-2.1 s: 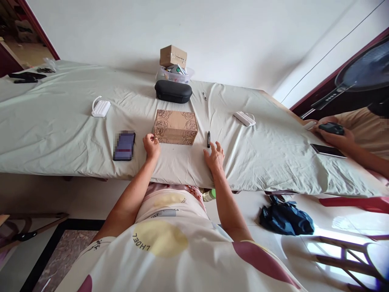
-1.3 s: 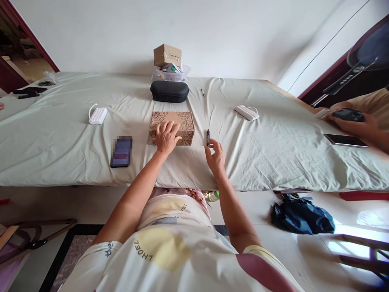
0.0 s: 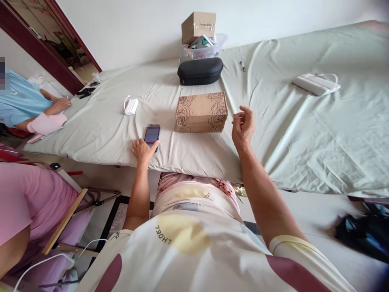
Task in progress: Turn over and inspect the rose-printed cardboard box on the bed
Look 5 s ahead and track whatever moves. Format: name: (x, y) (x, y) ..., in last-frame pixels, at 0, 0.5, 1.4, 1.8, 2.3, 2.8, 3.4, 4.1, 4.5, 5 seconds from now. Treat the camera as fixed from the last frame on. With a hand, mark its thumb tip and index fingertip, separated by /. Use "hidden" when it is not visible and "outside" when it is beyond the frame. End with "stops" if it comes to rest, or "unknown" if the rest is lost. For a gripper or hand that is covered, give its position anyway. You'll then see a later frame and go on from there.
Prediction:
smartphone with lit screen: (151, 137) (151, 140) (208, 138) (211, 139) (205, 141) (163, 132) (151, 137) stops
left hand: (156, 143)/(144, 141) (156, 150)/(144, 142) (216, 152)/(196, 134) (218, 154)/(199, 134) (223, 159)/(198, 136) (173, 145)/(154, 132) (168, 137)/(151, 123) (190, 126)/(179, 117) stops
right hand: (237, 113)/(237, 107) (237, 142)/(236, 135) unknown

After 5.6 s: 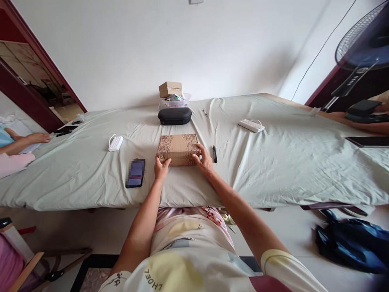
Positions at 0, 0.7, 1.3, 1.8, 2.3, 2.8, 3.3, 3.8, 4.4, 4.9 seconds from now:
rose-printed cardboard box: (178, 149) (178, 150) (181, 147) (177, 140) (181, 141) (181, 142) (183, 140) (186, 141) (192, 145) (187, 145)
left hand: (169, 159)/(162, 153) (169, 159)/(162, 154) (165, 155)/(156, 151) (184, 157)/(168, 147) (185, 163)/(170, 148) (183, 162)/(170, 148) (182, 160)/(169, 149) (182, 159)/(169, 148) (182, 162)/(177, 151) (175, 159)/(169, 150)
right hand: (193, 153)/(196, 144) (195, 155)/(196, 145) (198, 152)/(198, 146) (190, 157)/(191, 155) (187, 162)/(192, 161) (187, 161)/(192, 162) (188, 159)/(191, 162) (188, 158)/(188, 164) (210, 148)/(217, 138) (205, 149)/(208, 147)

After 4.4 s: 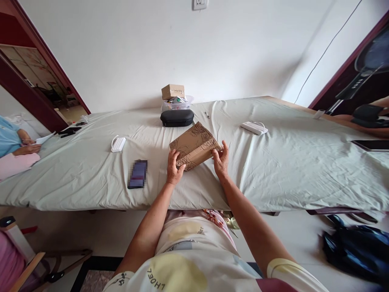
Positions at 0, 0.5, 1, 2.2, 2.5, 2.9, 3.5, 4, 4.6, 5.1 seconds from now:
rose-printed cardboard box: (194, 147) (190, 147) (189, 147) (188, 149) (188, 150) (188, 152) (187, 154) (186, 152) (186, 151) (184, 147)
left hand: (184, 164)/(179, 153) (177, 161)/(171, 152) (175, 160)/(170, 151) (173, 158)/(164, 151) (173, 158)/(166, 151) (171, 157)/(168, 150) (169, 158)/(166, 152) (170, 158)/(167, 152) (172, 158)/(165, 152) (171, 158)/(165, 150)
right hand: (212, 150)/(219, 141) (207, 152)/(210, 149) (205, 153)/(208, 151) (205, 154)/(208, 155) (205, 155)/(208, 159) (206, 154)/(210, 162) (209, 154)/(207, 155) (208, 155)/(211, 146) (205, 155)/(204, 152) (205, 156)/(205, 149)

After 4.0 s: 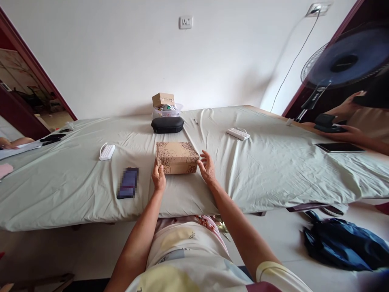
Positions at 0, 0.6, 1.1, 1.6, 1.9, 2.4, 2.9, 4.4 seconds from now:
rose-printed cardboard box: (177, 157) (177, 156) (175, 153) (179, 157) (180, 155) (183, 155) (185, 154) (178, 153)
left hand: (161, 164)/(158, 158) (163, 163)/(155, 158) (162, 164)/(156, 155) (176, 172)/(176, 163) (179, 171)/(177, 164) (177, 153)/(174, 145) (177, 160)/(172, 149) (165, 166)/(161, 159)
right hand: (197, 159)/(200, 151) (195, 160)/(194, 157) (195, 160)/(194, 154) (182, 175)/(191, 153) (183, 174)/(189, 153) (190, 151)/(191, 140) (196, 153)/(195, 141) (181, 168)/(181, 175)

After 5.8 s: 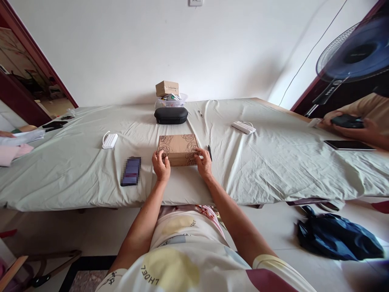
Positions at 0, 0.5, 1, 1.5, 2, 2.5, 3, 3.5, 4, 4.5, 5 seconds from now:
left hand: (165, 157)/(163, 151) (165, 157)/(163, 151) (164, 158)/(163, 151) (165, 157)/(163, 151) (164, 157)/(162, 150) (164, 157)/(162, 151) (163, 159)/(161, 152) (164, 160)/(160, 151) (163, 159)/(157, 149) (163, 159)/(148, 151) (163, 159)/(152, 153)
right hand: (196, 154)/(195, 150) (195, 157)/(195, 149) (197, 158)/(196, 149) (197, 154)/(197, 148) (195, 156)/(197, 149) (196, 158)/(196, 150) (225, 177)/(225, 180) (191, 148)/(189, 141) (188, 157)/(191, 147) (187, 163)/(189, 150) (189, 162)/(189, 150)

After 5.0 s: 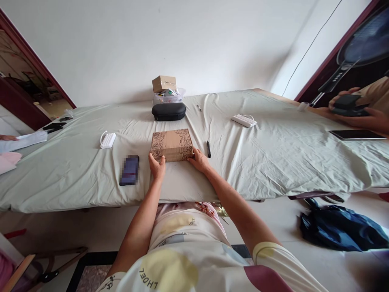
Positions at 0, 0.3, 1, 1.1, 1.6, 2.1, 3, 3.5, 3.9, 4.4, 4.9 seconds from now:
left hand: (161, 156)/(150, 151) (161, 156)/(150, 151) (161, 156)/(150, 150) (161, 156)/(151, 151) (160, 157)/(148, 149) (182, 162)/(174, 151) (168, 156)/(167, 149) (168, 156)/(162, 148) (168, 155)/(164, 149) (174, 156)/(166, 148) (170, 155)/(166, 147)
right hand: (188, 159)/(188, 146) (189, 159)/(188, 147) (191, 155)/(189, 148) (192, 151)/(191, 144) (189, 156)/(187, 149) (187, 154)/(185, 147) (192, 152)/(190, 145) (191, 153)/(192, 143) (190, 153)/(190, 145) (189, 154)/(190, 146) (192, 151)/(191, 144)

